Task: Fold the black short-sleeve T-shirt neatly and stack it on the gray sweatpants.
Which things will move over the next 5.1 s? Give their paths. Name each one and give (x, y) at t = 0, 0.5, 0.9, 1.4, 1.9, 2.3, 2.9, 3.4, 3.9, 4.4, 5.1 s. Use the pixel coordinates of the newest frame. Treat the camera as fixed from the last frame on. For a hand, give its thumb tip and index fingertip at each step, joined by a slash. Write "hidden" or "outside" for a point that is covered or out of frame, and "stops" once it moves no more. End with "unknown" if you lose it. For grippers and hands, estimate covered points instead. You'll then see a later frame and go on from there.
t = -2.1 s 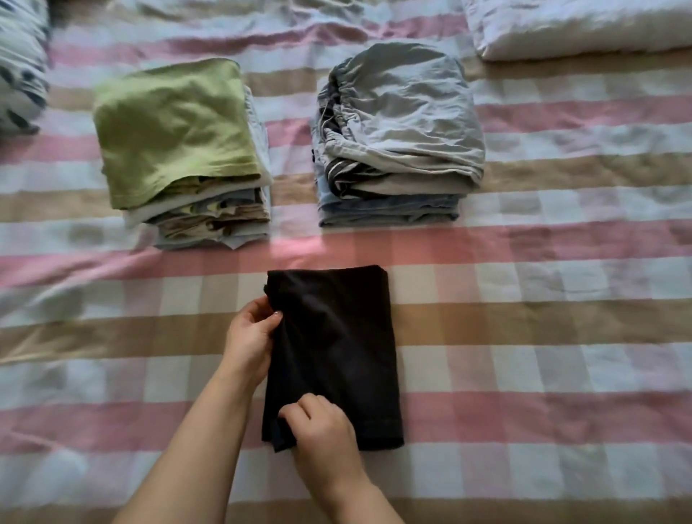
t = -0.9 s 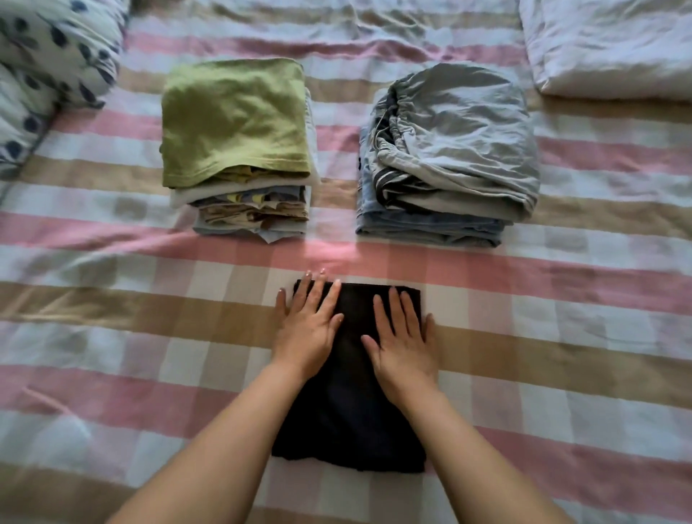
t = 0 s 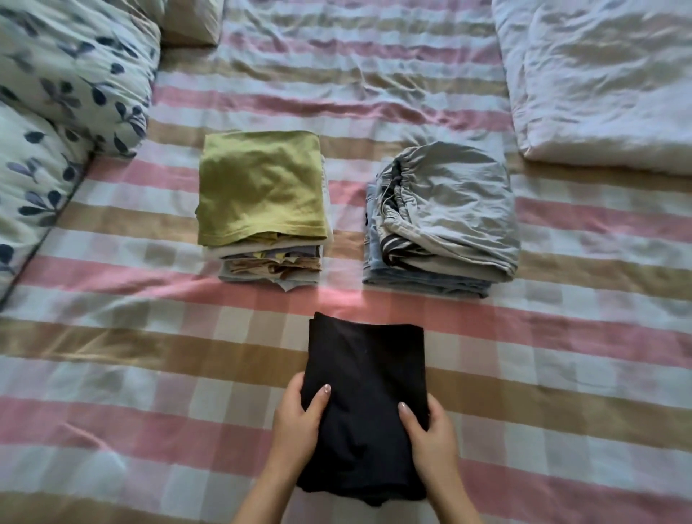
black folded T-shirt: (364, 405) (432, 253) (434, 240) (424, 253) (430, 253) (429, 248) (411, 350) (417, 486) outside outside outside
stack of folded pants with gray sweatpants: (443, 219) (443, 219) (443, 219) (443, 219) (441, 223) (440, 224) (426, 319) (448, 521) outside hidden hidden
left hand: (327, 387)/(328, 376) (400, 183)/(409, 177) (411, 194)/(404, 190) (436, 195)/(427, 168) (412, 195)/(379, 215) (413, 206)/(407, 213) (400, 308)/(369, 297) (403, 515)/(367, 447) outside unknown
right hand: (399, 407)/(400, 393) (489, 212)/(491, 197) (495, 207)/(506, 197) (456, 196)/(473, 168) (491, 199)/(479, 221) (481, 204)/(460, 225) (478, 301)/(471, 298) outside/(529, 504) outside unknown

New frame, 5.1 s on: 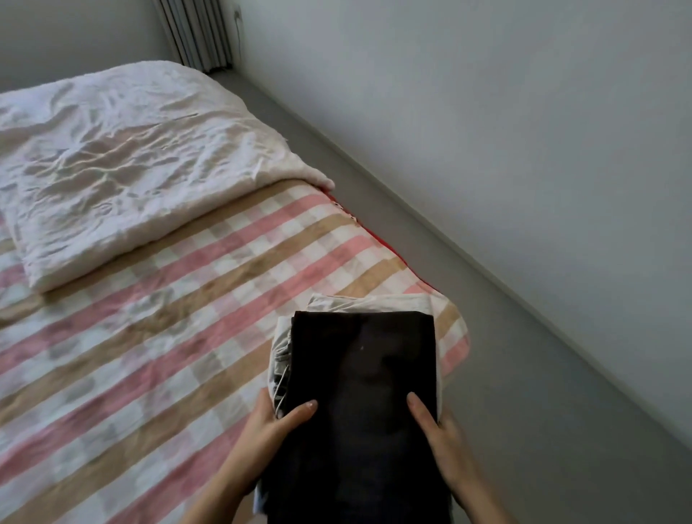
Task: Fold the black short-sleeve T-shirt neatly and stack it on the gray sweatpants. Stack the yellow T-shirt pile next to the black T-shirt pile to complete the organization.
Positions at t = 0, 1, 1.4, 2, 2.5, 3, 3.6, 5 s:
black folded T-shirt: (362, 417) (361, 323) (359, 326) (358, 327) (356, 310) (362, 302) stops
stack of folded pants with gray sweatpants: (356, 413) (357, 314) stops
left hand: (318, 402)/(296, 377) (346, 318)/(327, 320) (345, 321)/(326, 316) (353, 302)/(341, 293) (332, 339)/(317, 329) outside outside outside
right hand: (410, 400)/(402, 383) (376, 278)/(376, 284) (374, 283)/(379, 285) (354, 296)/(344, 282) (371, 302)/(363, 296) (346, 494)/(336, 479) outside outside

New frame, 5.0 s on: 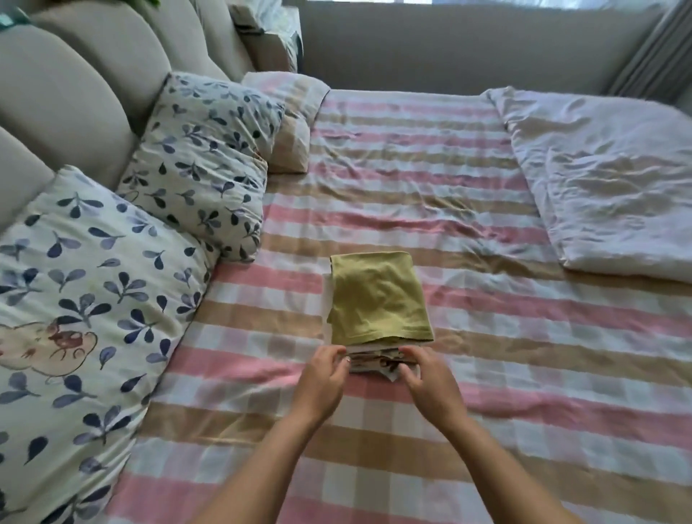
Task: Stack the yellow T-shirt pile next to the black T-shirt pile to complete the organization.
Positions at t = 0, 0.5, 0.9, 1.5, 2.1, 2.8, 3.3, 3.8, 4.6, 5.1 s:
yellow-topped pile of folded T-shirts: (377, 310) (373, 310) (375, 312) (387, 414) outside outside outside outside outside outside
left hand: (346, 355)/(346, 346) (350, 294)/(329, 291) (352, 297)/(348, 309) (355, 407)/(352, 402) outside outside outside outside outside outside
right hand: (400, 364)/(399, 346) (404, 297)/(412, 292) (398, 301)/(398, 309) (417, 404)/(417, 411) outside outside outside outside outside outside

